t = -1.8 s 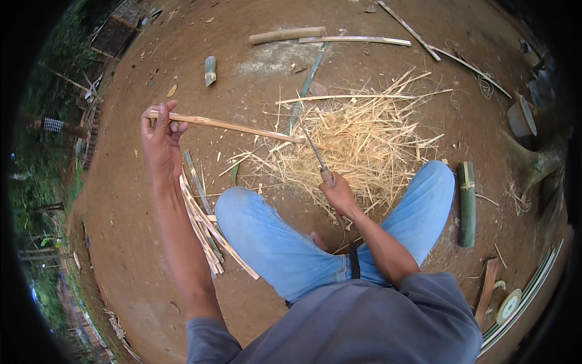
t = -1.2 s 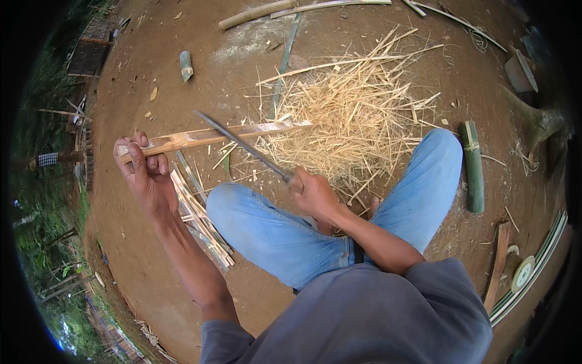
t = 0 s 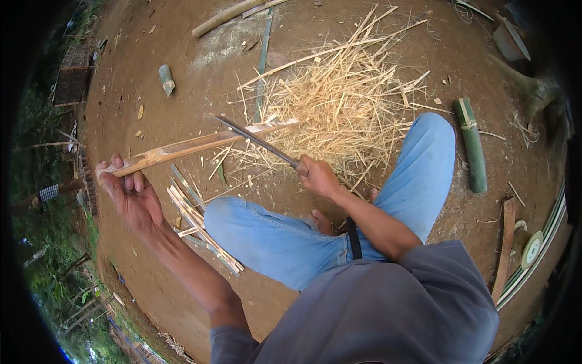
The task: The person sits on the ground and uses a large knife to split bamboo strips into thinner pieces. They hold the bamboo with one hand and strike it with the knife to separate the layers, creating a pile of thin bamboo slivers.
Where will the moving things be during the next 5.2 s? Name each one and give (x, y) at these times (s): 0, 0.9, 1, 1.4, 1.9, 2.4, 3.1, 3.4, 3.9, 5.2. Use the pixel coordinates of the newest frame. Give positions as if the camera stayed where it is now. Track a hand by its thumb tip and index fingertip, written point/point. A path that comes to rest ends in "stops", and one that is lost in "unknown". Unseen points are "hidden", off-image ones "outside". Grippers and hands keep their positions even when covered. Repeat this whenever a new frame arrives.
split bamboo strip with green skin: (202, 143) (191, 173) (188, 175) (194, 156) (205, 117) (223, 128) (218, 135) (221, 134) (218, 142) (226, 132)
large knife: (261, 143) (289, 160) (232, 164) (243, 150) (315, 122) (249, 132) (317, 126) (283, 126) (281, 133) (302, 123)
left hand: (101, 173)/(104, 159) (87, 208)/(97, 201) (90, 209)/(99, 203) (98, 192)/(108, 186) (99, 145)/(110, 145) (126, 155)/(128, 163) (122, 168)/(130, 175) (129, 175)/(134, 187) (131, 179)/(135, 191) (131, 170)/(136, 175)
right hand: (307, 159)/(309, 157) (305, 182)/(308, 185) (281, 202)/(283, 198) (291, 182)/(291, 178) (328, 143)/(328, 146) (298, 163)/(298, 157) (328, 149)/(328, 145) (312, 149)/(314, 148) (314, 153)/(315, 151) (326, 151)/(325, 149)

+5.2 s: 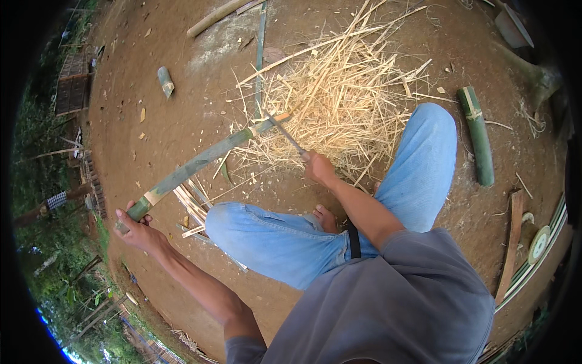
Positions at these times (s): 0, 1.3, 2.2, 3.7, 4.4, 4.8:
split bamboo strip with green skin: (200, 161) (185, 212) (171, 198) (70, 291) (134, 269) (145, 259)
large knife: (286, 134) (242, 180) (245, 160) (255, 181) (151, 257) (172, 243)
left hand: (119, 209)/(125, 211) (128, 250)/(128, 249) (112, 236)/(115, 236) unknown
right hand: (312, 162)/(311, 159) (268, 216)/(268, 208) (280, 180)/(280, 175) (279, 224)/(291, 223) (204, 279)/(206, 272) (225, 257)/(228, 253)

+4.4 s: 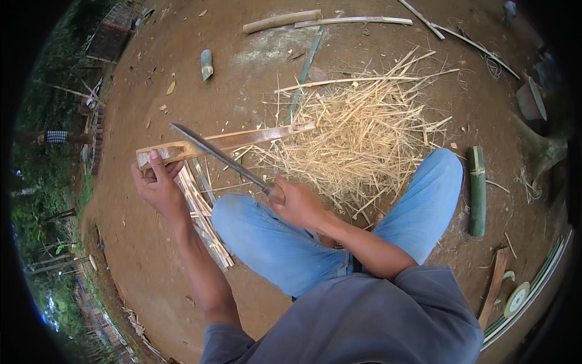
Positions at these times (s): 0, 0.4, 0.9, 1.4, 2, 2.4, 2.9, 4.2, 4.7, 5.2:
split bamboo strip with green skin: (226, 141) (245, 138) (262, 110) (264, 82) (264, 75) (259, 97) (257, 106) (259, 106) (268, 107) (273, 110)
large knife: (223, 157) (251, 154) (313, 121) (304, 98) (331, 94) (339, 110) (320, 109) (327, 110) (307, 114) (335, 116)
left hand: (152, 150)/(152, 151) (177, 144)/(173, 147) (194, 109)/(185, 114) (206, 79)/(195, 87) (202, 70)/(187, 80) (190, 95)/(178, 100) (202, 99)/(185, 107) (196, 107)/(186, 110) (211, 105)/(199, 113) (205, 111)/(201, 110)
right hand: (280, 196)/(284, 190) (305, 182)/(308, 180) (328, 145)/(329, 143) (326, 125)/(328, 126) (338, 114)/(339, 115) (348, 126)/(348, 130) (329, 129)/(330, 128) (338, 133)/(338, 131) (330, 132)/(331, 131) (344, 132)/(346, 136)

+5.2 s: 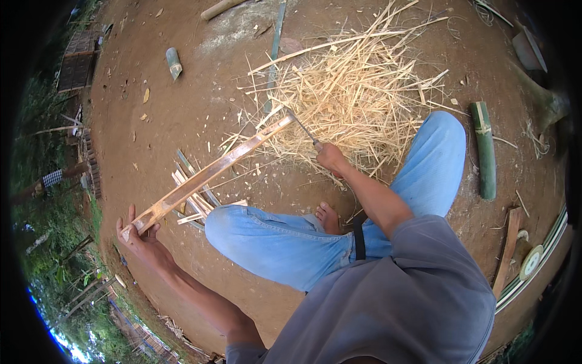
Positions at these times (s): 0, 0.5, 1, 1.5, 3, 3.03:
split bamboo strip with green skin: (206, 175) (218, 203) (264, 175) (109, 295) (177, 232) (180, 231)
large knife: (303, 128) (261, 176) (304, 148) (219, 223) (241, 185) (250, 182)
left hand: (127, 226)/(126, 218) (140, 253)/(146, 243) (171, 245)/(177, 234) (88, 296)/(90, 293) (133, 276)/(124, 267) (134, 276)/(125, 267)
right hand: (317, 149)/(321, 151) (302, 208)/(300, 200) (340, 182)/(340, 175) (242, 249)/(246, 247) (271, 225)/(271, 220) (275, 222)/(275, 217)

